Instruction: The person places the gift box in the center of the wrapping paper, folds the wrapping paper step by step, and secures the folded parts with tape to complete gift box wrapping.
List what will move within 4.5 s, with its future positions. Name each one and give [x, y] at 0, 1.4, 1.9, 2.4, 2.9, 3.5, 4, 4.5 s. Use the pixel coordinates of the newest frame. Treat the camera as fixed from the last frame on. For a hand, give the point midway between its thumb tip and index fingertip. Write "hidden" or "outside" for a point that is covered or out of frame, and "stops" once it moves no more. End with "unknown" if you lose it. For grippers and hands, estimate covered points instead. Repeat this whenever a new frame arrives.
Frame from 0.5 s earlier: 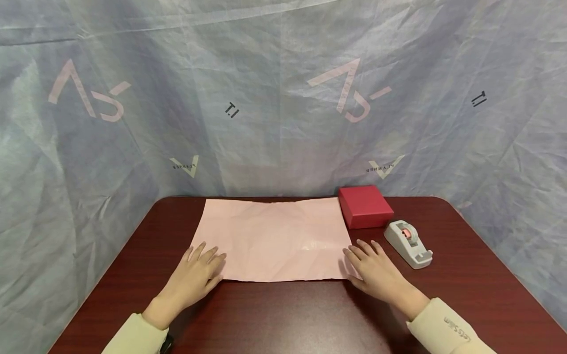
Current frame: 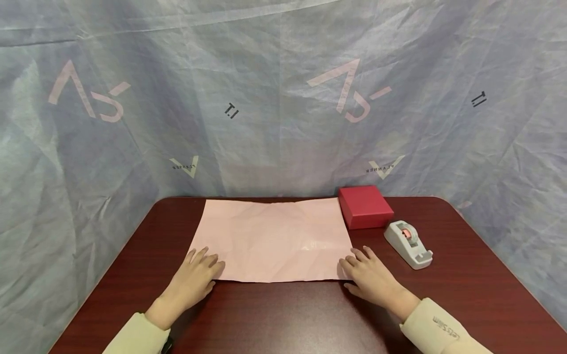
pink wrapping paper: [272, 240] [272, 246] [272, 259] [273, 267] stops
left hand: [215, 276] [213, 281] [206, 301] [202, 312] [222, 285] [267, 241] [305, 219] [330, 210]
right hand: [345, 274] [358, 279] [362, 297] [359, 310] [361, 289] [375, 235] [382, 213] [385, 211]

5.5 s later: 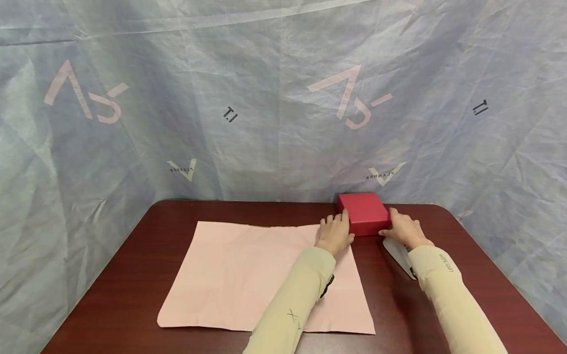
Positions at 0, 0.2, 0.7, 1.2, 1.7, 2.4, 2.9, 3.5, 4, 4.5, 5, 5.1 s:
red gift box: [364, 213] [364, 214] [365, 215] [367, 215] [368, 206] [336, 205] [297, 218] [270, 242] [264, 251] [263, 256] [266, 256] [268, 256]
left hand: [351, 223] [352, 224] [351, 225] [353, 225] [351, 211] [316, 209] [278, 224] [252, 250] [244, 262] [243, 267] [247, 269] [249, 269]
right hand: [387, 221] [386, 221] [386, 224] [387, 222] [386, 215] [353, 217] [316, 231] [292, 256] [287, 266] [287, 270] [292, 277] [295, 278]

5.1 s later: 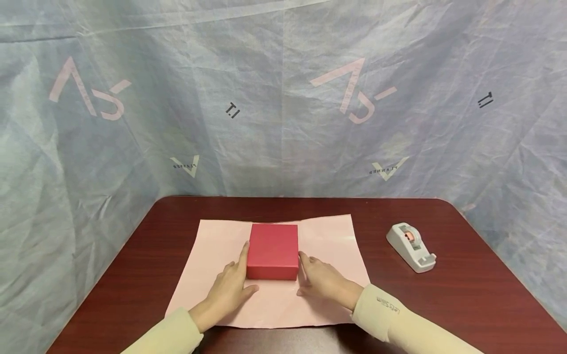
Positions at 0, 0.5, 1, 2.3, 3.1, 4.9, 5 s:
pink wrapping paper: [275, 271] [296, 269] [312, 265] [314, 266] [314, 266] [306, 266] [304, 266]
red gift box: [273, 252] [294, 249] [312, 246] stops
left hand: [254, 264] [275, 261] [289, 259] stops
right hand: [300, 273] [320, 272] [333, 269] [351, 257] [390, 259] [359, 253] [356, 247]

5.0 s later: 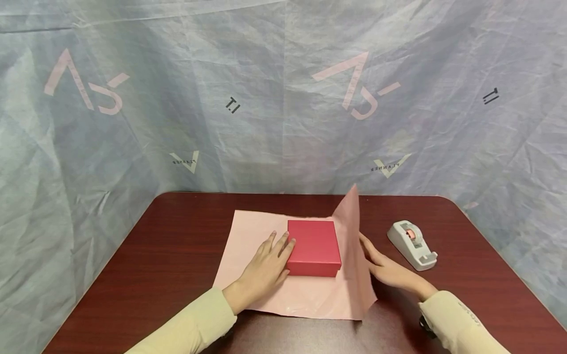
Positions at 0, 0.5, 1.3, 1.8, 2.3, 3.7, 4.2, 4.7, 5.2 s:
right hand: [357, 246] [346, 238] [332, 232] [322, 235] [324, 232] [330, 210] [337, 245] [339, 260] [328, 239]

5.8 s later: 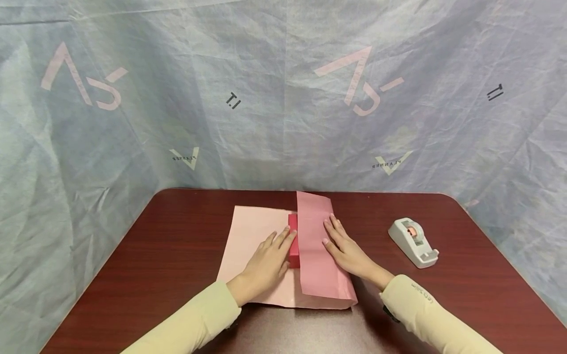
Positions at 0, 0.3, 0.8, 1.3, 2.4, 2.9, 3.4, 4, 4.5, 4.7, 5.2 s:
pink wrapping paper: [302, 256] [302, 256] [302, 256] [302, 256] [304, 253] [309, 253] [312, 251] stops
left hand: [293, 248] [281, 249] [235, 238] [223, 245] [255, 249] [279, 234] [292, 238] [296, 232] [288, 225] stops

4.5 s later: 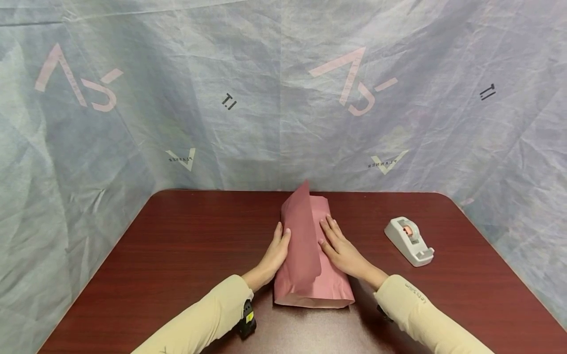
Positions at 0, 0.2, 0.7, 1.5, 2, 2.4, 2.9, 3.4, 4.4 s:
left hand: [285, 225] [286, 224] [285, 222] [290, 219] [293, 223] [293, 225] [292, 243] [296, 265] [291, 266]

